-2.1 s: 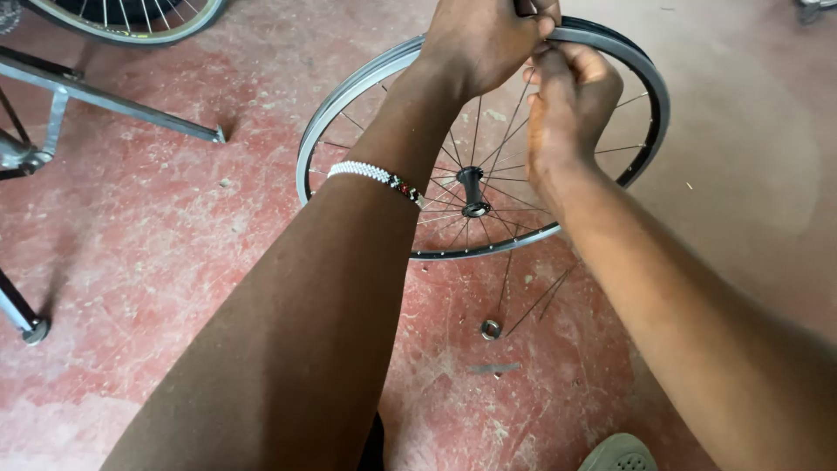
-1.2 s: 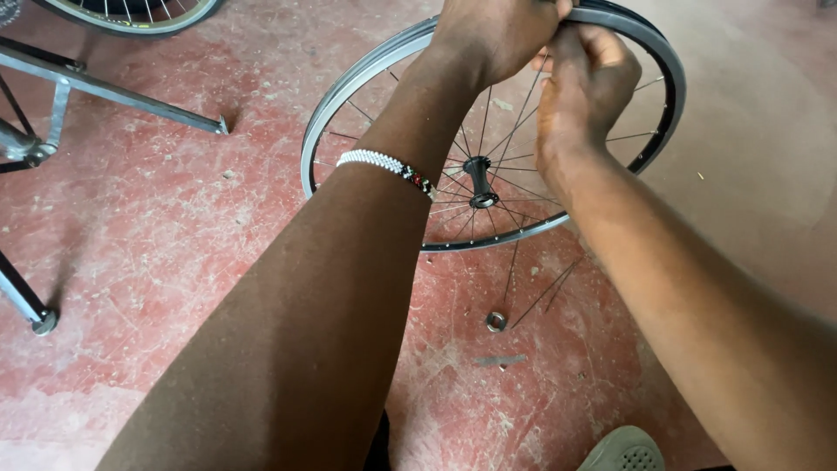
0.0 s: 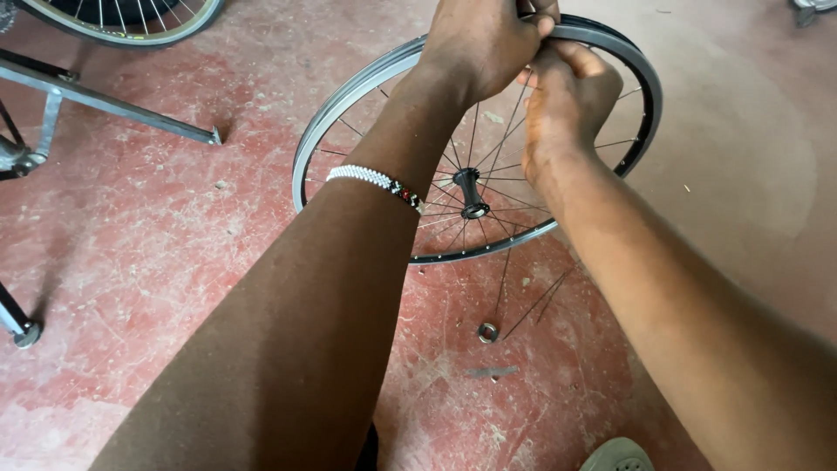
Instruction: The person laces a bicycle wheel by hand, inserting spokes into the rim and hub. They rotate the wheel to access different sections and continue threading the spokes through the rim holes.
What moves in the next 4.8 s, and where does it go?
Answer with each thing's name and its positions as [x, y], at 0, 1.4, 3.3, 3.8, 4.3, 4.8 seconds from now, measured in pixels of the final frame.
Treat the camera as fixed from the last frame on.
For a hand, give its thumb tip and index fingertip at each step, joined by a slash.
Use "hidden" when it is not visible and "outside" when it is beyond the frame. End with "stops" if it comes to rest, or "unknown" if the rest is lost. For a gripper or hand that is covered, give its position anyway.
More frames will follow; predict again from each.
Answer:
bicycle wheel without tire: [475, 154] [472, 149] hidden hidden [494, 121] [486, 117]
right hand: [543, 58]/[531, 50] [544, 47]/[545, 57] [437, 274]/[439, 265] [502, 260]/[500, 263] [509, 274]/[516, 280] [524, 255]/[535, 262]

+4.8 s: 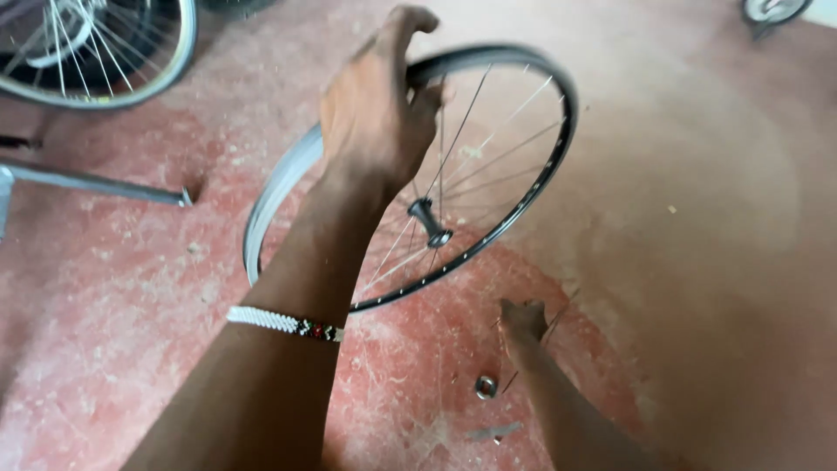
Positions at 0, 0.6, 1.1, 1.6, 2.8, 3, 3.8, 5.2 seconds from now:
bicycle wheel without tire: [415, 186] [390, 205] [402, 224] [401, 225] [400, 220] [399, 220] [409, 223] [419, 217]
thin dark spoke: hidden hidden hidden hidden [489, 254] [486, 255] [503, 326] [488, 303]
left hand: [435, 90]/[427, 26] [398, 69]/[384, 68] [401, 79]/[394, 69] [395, 75]/[382, 69] [404, 71]/[392, 61] [402, 74]/[392, 62] [427, 78]/[424, 61] [442, 70]/[443, 53]
right hand: [504, 303]/[517, 310] [559, 220]/[564, 227] [525, 289]/[527, 293] [531, 290]/[531, 290] [509, 272]/[510, 263] [502, 274]/[505, 264] [497, 336]/[496, 316] [494, 345]/[490, 327]

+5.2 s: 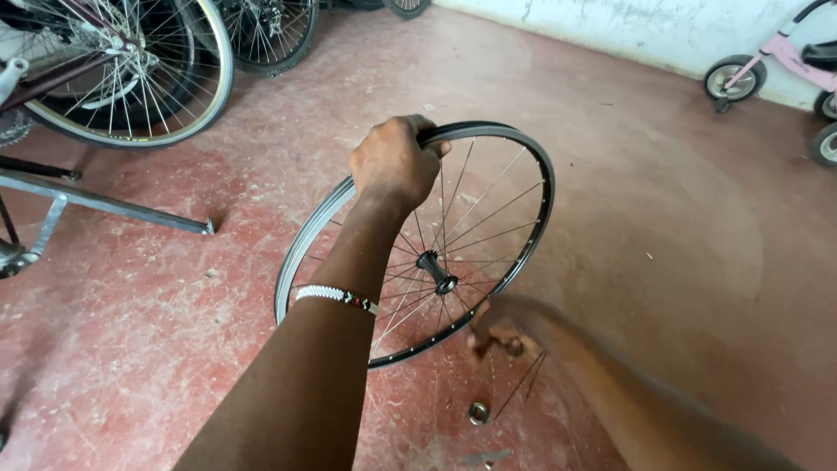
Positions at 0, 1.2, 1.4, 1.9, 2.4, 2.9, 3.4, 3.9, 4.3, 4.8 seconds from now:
bicycle wheel without tire: [418, 249] [428, 251] [432, 253] [432, 250] [462, 248] [438, 248] stops
thin dark spoke: [471, 322] [454, 276] [454, 276] [483, 240] [487, 237] [480, 229] [475, 242] hidden hidden hidden
left hand: [437, 149]/[438, 137] [458, 159]/[459, 147] [460, 164]/[463, 153] [455, 163]/[458, 152] [470, 177]/[457, 166] [464, 164]/[467, 168] [478, 174]/[475, 169] [478, 166]/[480, 201] [458, 153]/[475, 178] [465, 156]/[461, 170]
right hand: [475, 356]/[473, 341] [452, 282]/[457, 274] [453, 286]/[456, 277] [509, 192]/[507, 196] [499, 182]/[501, 183] [507, 189]/[503, 187] [506, 155]/[492, 170] [495, 157]/[500, 171] [482, 159]/[487, 175] [527, 217]/[523, 210]

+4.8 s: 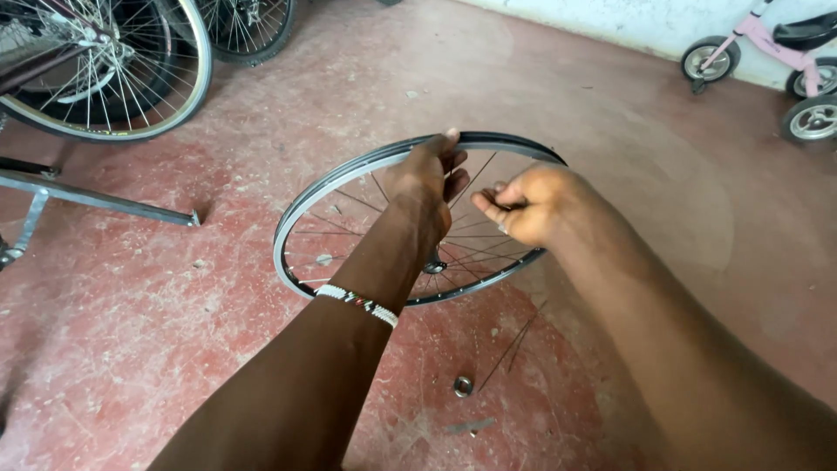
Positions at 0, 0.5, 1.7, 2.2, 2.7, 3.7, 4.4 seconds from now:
bicycle wheel without tire: [424, 225] [425, 228] [440, 228] [437, 229] [441, 231] [441, 233] [447, 228]
left hand: [450, 134]/[446, 148] [458, 140]/[462, 159] [471, 160]/[469, 160] [468, 149]/[476, 149] [474, 136]/[482, 164] [487, 140]/[499, 162] [480, 130]/[493, 157]
right hand: [510, 193]/[506, 187] [512, 152]/[521, 147] [494, 163]/[488, 151] [507, 156]/[502, 148] [503, 150]/[505, 157] [509, 153]/[523, 157] [511, 147]/[525, 157]

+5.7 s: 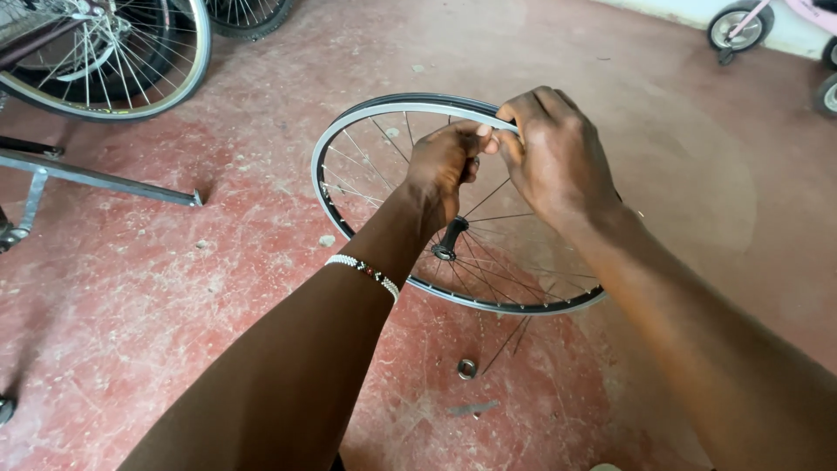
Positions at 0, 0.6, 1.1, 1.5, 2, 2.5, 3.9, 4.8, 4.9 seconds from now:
left hand: [489, 131]/[490, 126] [487, 148]/[487, 138] [494, 147]/[495, 136] [494, 146]/[495, 131] [489, 147]/[495, 135] [485, 142]/[484, 128] [477, 142]/[478, 131] stops
right hand: [501, 137]/[507, 122] [496, 136]/[496, 124] [502, 137]/[503, 123] [495, 135]/[500, 123] [509, 140]/[503, 123] [510, 137]/[501, 117] [495, 133]/[493, 118] [497, 131]/[489, 111] [496, 129]/[487, 111]

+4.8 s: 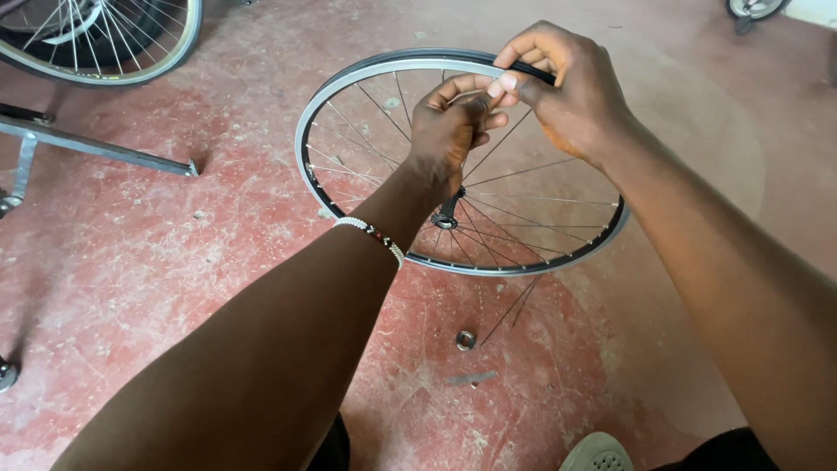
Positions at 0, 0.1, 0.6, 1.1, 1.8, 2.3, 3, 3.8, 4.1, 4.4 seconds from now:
right hand: [512, 89]/[504, 66] [511, 87]/[502, 65] [512, 83]/[503, 53] [509, 80]/[509, 47] [508, 82]/[514, 34] [510, 86]/[507, 51] [514, 92]/[503, 69] [515, 88]/[513, 62] [509, 83]/[500, 58] [511, 87]/[496, 59]

